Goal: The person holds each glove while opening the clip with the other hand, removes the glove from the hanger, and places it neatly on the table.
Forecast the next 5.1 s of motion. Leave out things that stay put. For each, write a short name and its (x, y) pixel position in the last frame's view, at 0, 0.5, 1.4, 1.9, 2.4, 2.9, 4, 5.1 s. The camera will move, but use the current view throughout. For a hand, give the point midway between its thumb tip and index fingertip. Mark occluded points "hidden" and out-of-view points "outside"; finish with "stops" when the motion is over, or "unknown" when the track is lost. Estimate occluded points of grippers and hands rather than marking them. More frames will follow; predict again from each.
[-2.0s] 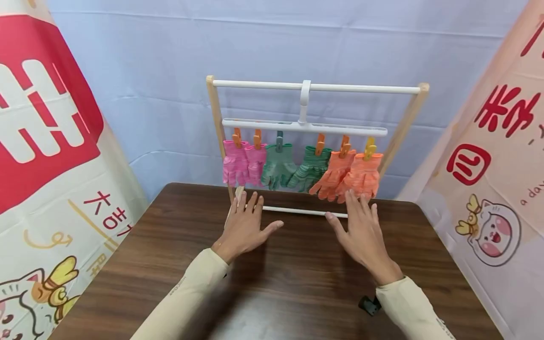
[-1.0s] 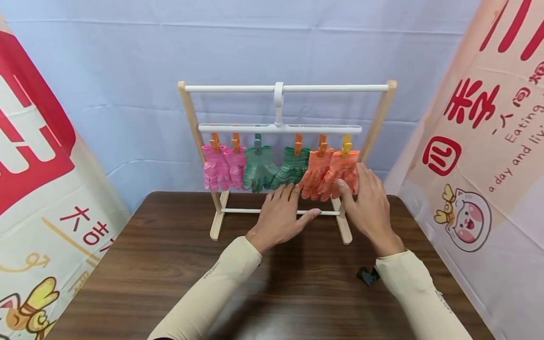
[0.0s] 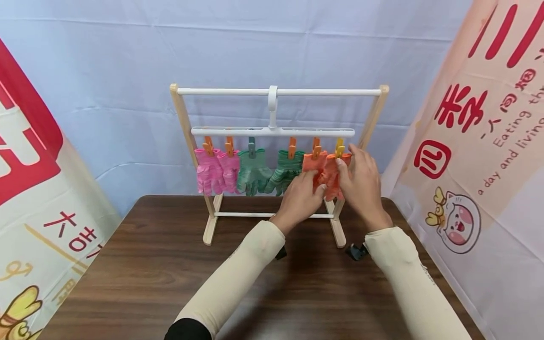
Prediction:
orange knit glove: (333, 174) (332, 174) (334, 183) (337, 187) (335, 191) (332, 192) (312, 198) (258, 216)
left hand: (328, 178) (329, 171) (332, 170) (331, 171) (331, 172) (328, 175) (309, 182) (257, 198)

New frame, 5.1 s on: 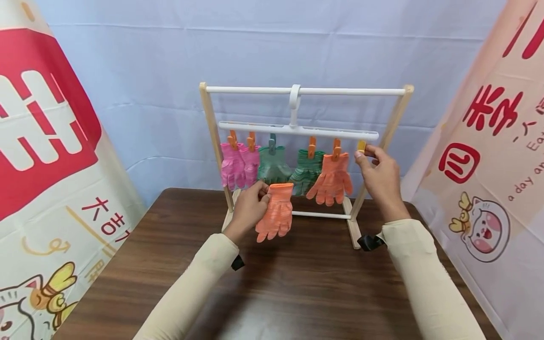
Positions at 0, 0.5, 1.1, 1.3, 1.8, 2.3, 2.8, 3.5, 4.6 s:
orange knit glove: (277, 211) (256, 221) (240, 227) (235, 231) (217, 234) (205, 235) (201, 235) (201, 232) (203, 228)
yellow clip: (361, 146) (359, 148) (357, 147) (357, 147) (353, 147) (350, 147) (347, 145) stops
left hand: (277, 193) (259, 201) (242, 210) (236, 212) (219, 214) (205, 215) stops

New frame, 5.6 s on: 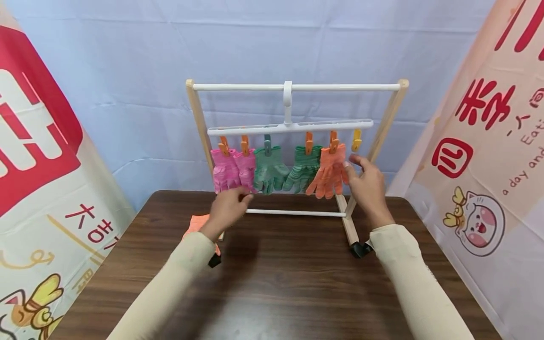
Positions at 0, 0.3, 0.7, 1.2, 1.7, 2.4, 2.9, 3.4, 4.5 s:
orange knit glove: (330, 171) (330, 171) (330, 171) (331, 177) (327, 180) (325, 184) (323, 189) (302, 195) (242, 208)
left hand: (258, 196) (298, 183) (320, 166) (328, 161) (328, 163) (327, 165) (323, 169) (303, 174) (244, 187)
right hand: (352, 159) (350, 158) (350, 159) (349, 158) (341, 147) (336, 142) stops

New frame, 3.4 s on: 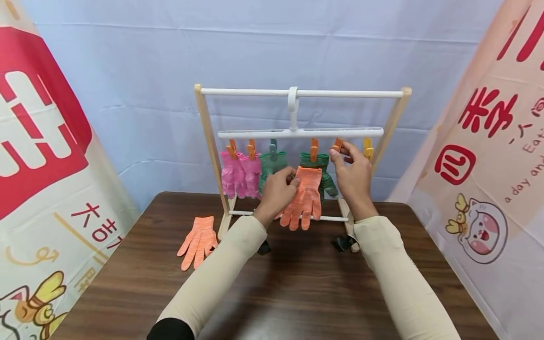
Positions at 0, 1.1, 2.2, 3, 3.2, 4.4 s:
orange knit glove: (305, 197) (246, 209) (186, 232) (166, 236) (166, 236) (170, 241)
left hand: (306, 177) (248, 189) (188, 208) (168, 214) (169, 215) (172, 225)
right hand: (340, 146) (340, 149) (338, 152) (337, 154) (337, 155) (337, 159)

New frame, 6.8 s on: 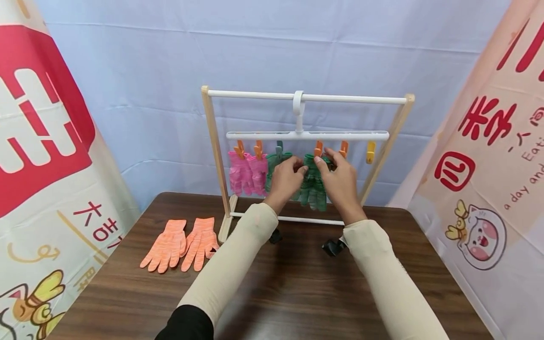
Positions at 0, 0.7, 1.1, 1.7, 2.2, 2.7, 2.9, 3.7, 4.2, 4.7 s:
green knit glove: (314, 183) (310, 186) (308, 190) (301, 196) (285, 210) (262, 222) (254, 227) (230, 261) (221, 277) (214, 286)
left hand: (312, 164) (311, 166) (310, 171) (301, 179) (285, 191) (260, 204) (252, 209) (226, 240) (218, 254) (213, 263)

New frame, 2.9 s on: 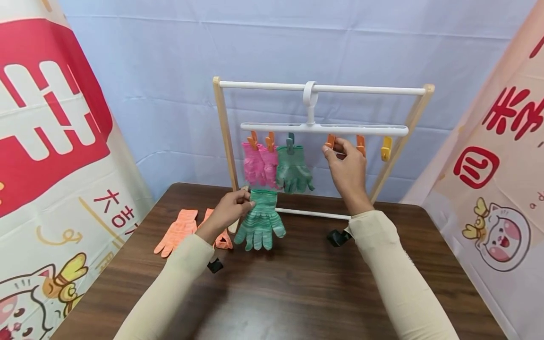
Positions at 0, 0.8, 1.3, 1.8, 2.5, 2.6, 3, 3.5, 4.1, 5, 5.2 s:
green knit glove: (261, 219) (237, 251) (228, 266) (221, 274) (213, 283) (212, 283) (217, 285) stops
left hand: (261, 202) (235, 232) (227, 244) (222, 253) (214, 261) (213, 261) (209, 249) (238, 218) (270, 183) (283, 167) (285, 164)
right hand: (334, 143) (334, 145) (332, 146) (333, 146) (333, 147) (333, 148) (334, 149) (335, 151) (331, 157) (314, 154) (308, 152)

